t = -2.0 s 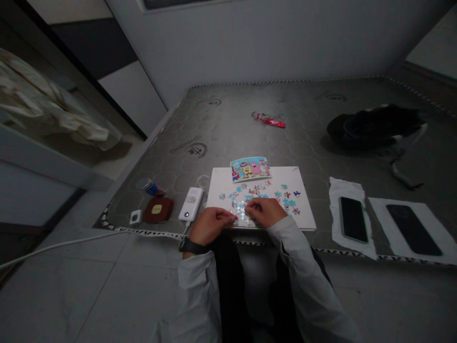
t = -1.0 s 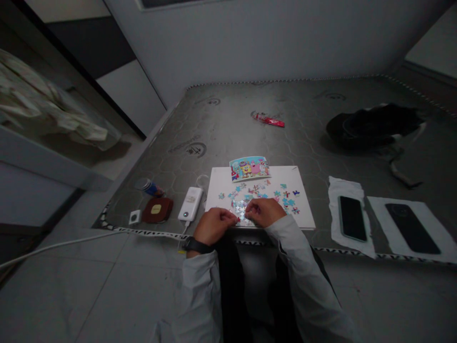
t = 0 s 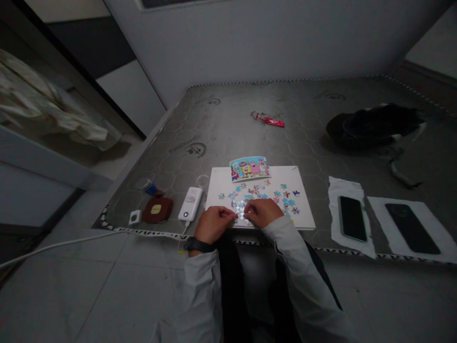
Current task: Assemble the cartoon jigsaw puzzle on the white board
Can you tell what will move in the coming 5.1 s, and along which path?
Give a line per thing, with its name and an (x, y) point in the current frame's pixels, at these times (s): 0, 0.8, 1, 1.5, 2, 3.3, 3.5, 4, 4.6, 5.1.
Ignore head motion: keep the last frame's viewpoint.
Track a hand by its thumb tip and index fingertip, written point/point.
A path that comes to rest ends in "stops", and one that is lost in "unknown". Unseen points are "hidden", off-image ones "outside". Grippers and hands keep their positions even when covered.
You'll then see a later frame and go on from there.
pale blue jigsaw piece: (221, 195) (221, 195) (221, 195) (221, 195) (221, 195) (223, 198) (224, 198) (225, 198) (234, 215) (235, 216)
left hand: (235, 215)/(234, 217) (230, 210)/(233, 212) (231, 212)/(232, 216) (219, 205)/(219, 207) (218, 202)/(218, 203) (222, 198)/(220, 193) (223, 199)/(223, 196) (224, 199)/(225, 198) (241, 221)/(234, 217) (240, 222)/(233, 217)
right hand: (246, 215)/(246, 214) (246, 216)/(246, 214) (246, 215)/(246, 214) (258, 207)/(258, 207) (279, 200)/(280, 200) (273, 201)/(274, 202) (273, 201)/(274, 202) (273, 202)/(273, 202) (249, 213)/(249, 212) (246, 216)/(245, 214)

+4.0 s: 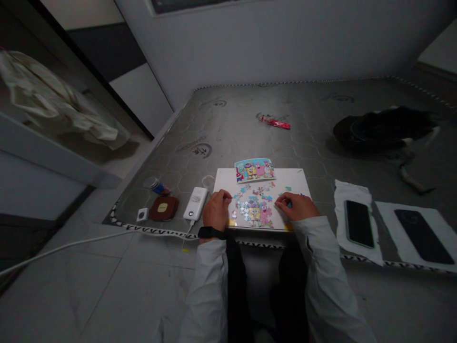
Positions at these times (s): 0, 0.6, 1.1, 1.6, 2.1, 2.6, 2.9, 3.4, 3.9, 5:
pale blue jigsaw piece: (230, 199) (238, 215) (239, 217) (240, 218) (241, 219) (241, 219) (241, 220) (241, 220) hidden (239, 219)
left hand: (229, 200)/(230, 199) (245, 222)/(239, 218) (245, 223)/(238, 218) (248, 222)/(239, 218) (247, 223)/(239, 220) (247, 223)/(240, 221) (247, 224)/(240, 221) (246, 223)/(240, 221) (242, 222)/(238, 221) (216, 206)/(216, 206)
right hand: (278, 204)/(278, 204) (253, 214)/(253, 213) (250, 217)/(250, 215) stops

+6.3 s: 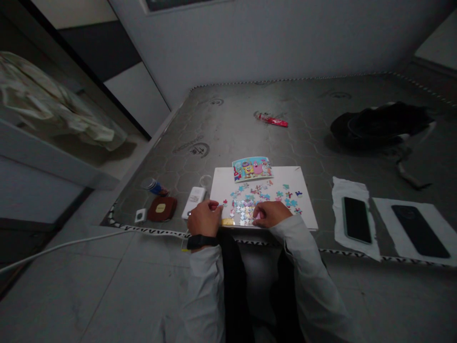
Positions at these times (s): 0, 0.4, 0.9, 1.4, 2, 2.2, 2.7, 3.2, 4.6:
light blue jigsaw piece: (224, 202) (224, 201) (229, 197) (233, 192) (235, 195) (235, 195) (235, 195) (236, 196) (236, 200)
left hand: (221, 206)/(219, 205) (221, 200)/(219, 199) (232, 196)/(229, 194) (230, 191)/(230, 192) (233, 194)/(235, 193) (234, 194)/(235, 194) (234, 195)/(236, 195) (233, 196)/(235, 195) (223, 201)/(237, 196)
right hand: (255, 224)/(256, 218) (260, 212)/(263, 212) (256, 212)/(258, 212) (249, 211)/(250, 211) (246, 212)/(247, 211) (246, 212)/(246, 211) (246, 212)/(246, 210) (246, 212)/(247, 210) (245, 207)/(240, 202)

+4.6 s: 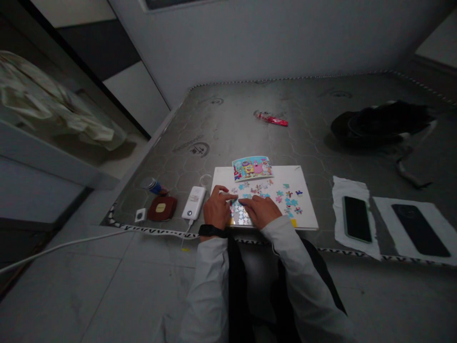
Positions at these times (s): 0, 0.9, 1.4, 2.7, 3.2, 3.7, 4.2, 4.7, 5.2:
pink and blue jigsaw piece: (289, 193) (289, 193) (289, 193) (289, 193) (289, 193) (289, 193) (290, 194) (286, 189) (242, 194)
left hand: (223, 200)/(237, 195) (222, 203)/(236, 199) (215, 196)/(218, 190) (223, 203)/(221, 204) (224, 202)/(221, 203) (224, 202)/(220, 203) (224, 202)/(220, 202) (222, 193)/(220, 192) (239, 195)/(239, 193)
right hand: (245, 207)/(240, 201) (246, 206)/(242, 203) (254, 202)/(250, 198) (298, 194)/(293, 191) (305, 194)/(299, 191) (307, 194)/(302, 191) (289, 194)/(292, 192) (285, 190)/(286, 185) (243, 196)/(245, 194)

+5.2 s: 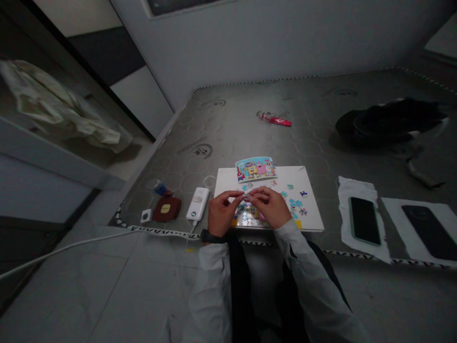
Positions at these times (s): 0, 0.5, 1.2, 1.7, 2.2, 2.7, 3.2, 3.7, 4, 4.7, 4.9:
pink and blue jigsaw piece: (246, 195) (246, 196) (259, 194) (256, 195) (254, 197) (246, 199) stops
left hand: (244, 196)/(243, 194) (244, 197)/(244, 195) (235, 197)/(236, 197) (232, 202)/(231, 202) (237, 197)/(237, 198) (244, 199)/(243, 200) (245, 201)/(245, 200) (248, 203)/(247, 199) stops
right hand: (247, 197)/(249, 195) (248, 197)/(251, 196) (261, 195)/(259, 196) (258, 198)/(256, 197) (254, 200)/(252, 200) (247, 204)/(247, 198) (247, 204)/(247, 199) (251, 201)/(251, 198) stops

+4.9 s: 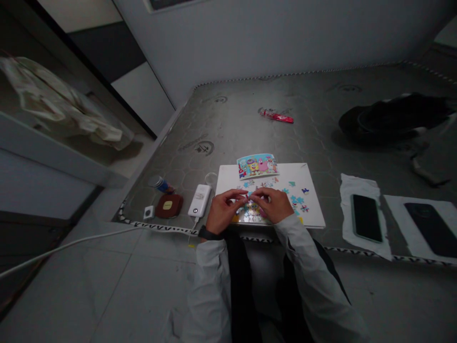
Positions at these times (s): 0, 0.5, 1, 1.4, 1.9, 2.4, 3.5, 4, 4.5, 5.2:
pink and blue jigsaw piece: (248, 195) (249, 197) (249, 196) (246, 201) (248, 203) (247, 203) (243, 204) (242, 205) (242, 204) (241, 198)
left hand: (248, 199)/(247, 193) (238, 210)/(231, 210) (237, 208)/(230, 208) (233, 203)/(231, 199) (236, 203)/(234, 197) (237, 202)/(235, 197) (233, 200)/(234, 199) (235, 203)/(234, 198) (234, 203)/(234, 199) (238, 194)/(239, 196)
right hand: (251, 195)/(251, 198) (250, 195)/(252, 199) (252, 195)/(253, 199) (249, 200)/(250, 203) (249, 203)/(252, 207) (249, 204)/(252, 207) (245, 203)/(246, 203) (245, 207)/(245, 204) (245, 207)/(245, 204) (247, 195)/(247, 200)

